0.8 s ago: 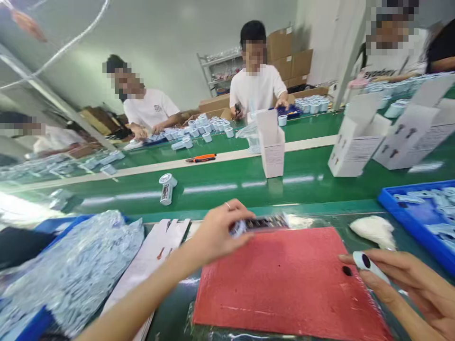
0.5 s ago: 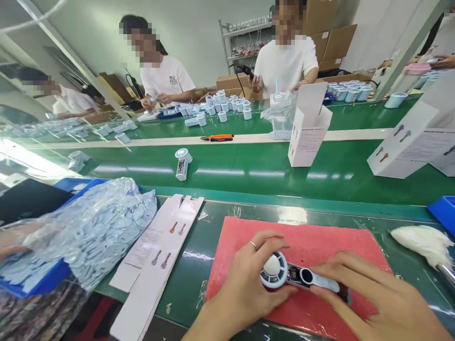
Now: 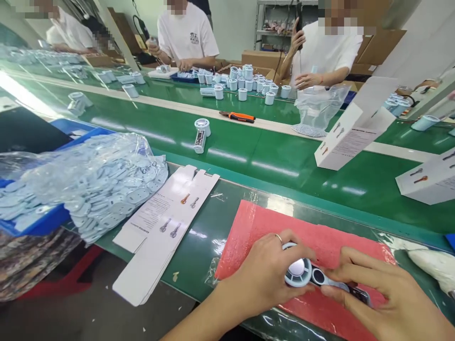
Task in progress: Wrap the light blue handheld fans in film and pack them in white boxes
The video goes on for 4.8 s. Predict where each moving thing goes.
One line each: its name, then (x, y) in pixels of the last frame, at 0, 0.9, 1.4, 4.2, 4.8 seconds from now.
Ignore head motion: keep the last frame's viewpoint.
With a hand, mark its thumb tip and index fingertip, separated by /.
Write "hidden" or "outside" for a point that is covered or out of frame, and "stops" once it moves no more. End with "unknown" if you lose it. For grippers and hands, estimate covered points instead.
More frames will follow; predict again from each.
light blue handheld fan: (316, 277) (310, 306) (306, 308) (301, 155) (301, 155)
light blue handheld fan: (201, 135) (201, 135) (201, 135) (332, 289) (320, 283)
left hand: (316, 290)/(316, 262) (321, 330)/(321, 285) (319, 326)/(322, 289) (318, 294)/(322, 256) (305, 290)/(308, 256)
right hand: (322, 283)/(326, 293) (333, 324)/(316, 290) (331, 320)/(317, 301) unknown

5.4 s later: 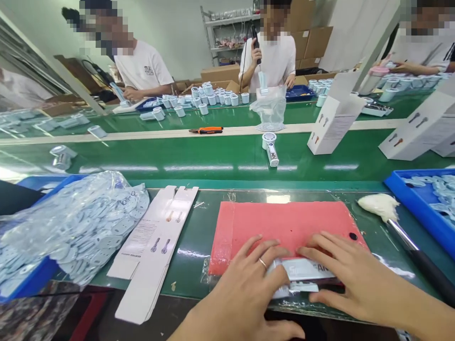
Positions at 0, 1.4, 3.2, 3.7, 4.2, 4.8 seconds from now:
light blue handheld fan: (299, 275) (307, 274) (298, 234) (299, 232) (303, 249) (274, 183)
mallet with white wrapped head: (393, 224) (393, 224) hidden hidden (376, 211) (376, 211)
left hand: (298, 303)/(291, 280) (299, 289)/(297, 257) (274, 238)/(289, 213) (274, 237)/(289, 212) (264, 227)/(291, 233) (247, 200)/(238, 180)
right hand: (307, 289)/(298, 259) (307, 283)/(306, 276) unknown

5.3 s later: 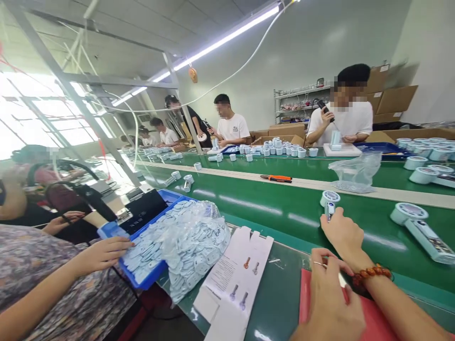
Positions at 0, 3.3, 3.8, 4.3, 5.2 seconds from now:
light blue handheld fan: (329, 206) (389, 224) stops

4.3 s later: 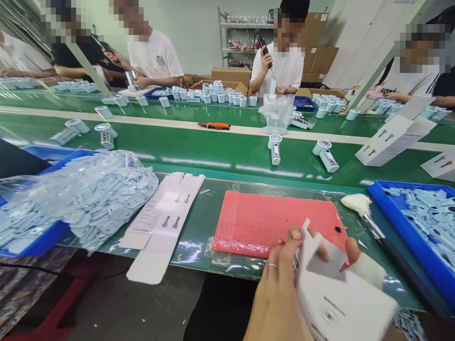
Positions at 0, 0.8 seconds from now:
white printed fan box: (340, 292) (344, 234)
left hand: (327, 305)/(296, 240) (328, 266)/(282, 161)
right hand: (344, 231)/(317, 263) (370, 220)/(354, 192)

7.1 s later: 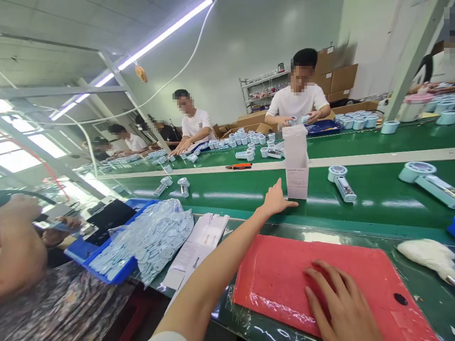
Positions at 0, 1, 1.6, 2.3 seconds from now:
white printed fan box: (199, 251) (204, 251) (198, 255) (237, 262)
left hand: (290, 193)/(281, 183) (213, 264)/(193, 238) (210, 270)/(177, 240) (242, 271)/(227, 249)
right hand: (312, 293)/(303, 273) (233, 258)/(231, 244) (227, 252)/(236, 230) (276, 235)/(274, 238)

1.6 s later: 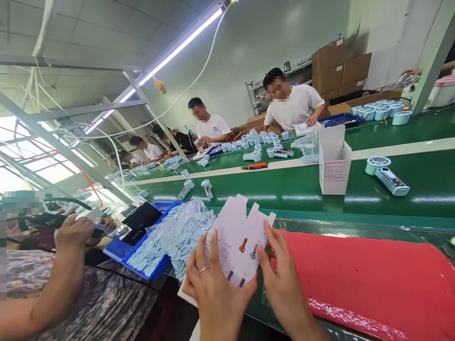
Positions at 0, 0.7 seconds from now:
white printed fan box: (235, 246) (280, 250)
left hand: (243, 262)/(212, 233) (278, 263)/(269, 237)
right hand: (260, 245)/(263, 224) (314, 225)/(308, 230)

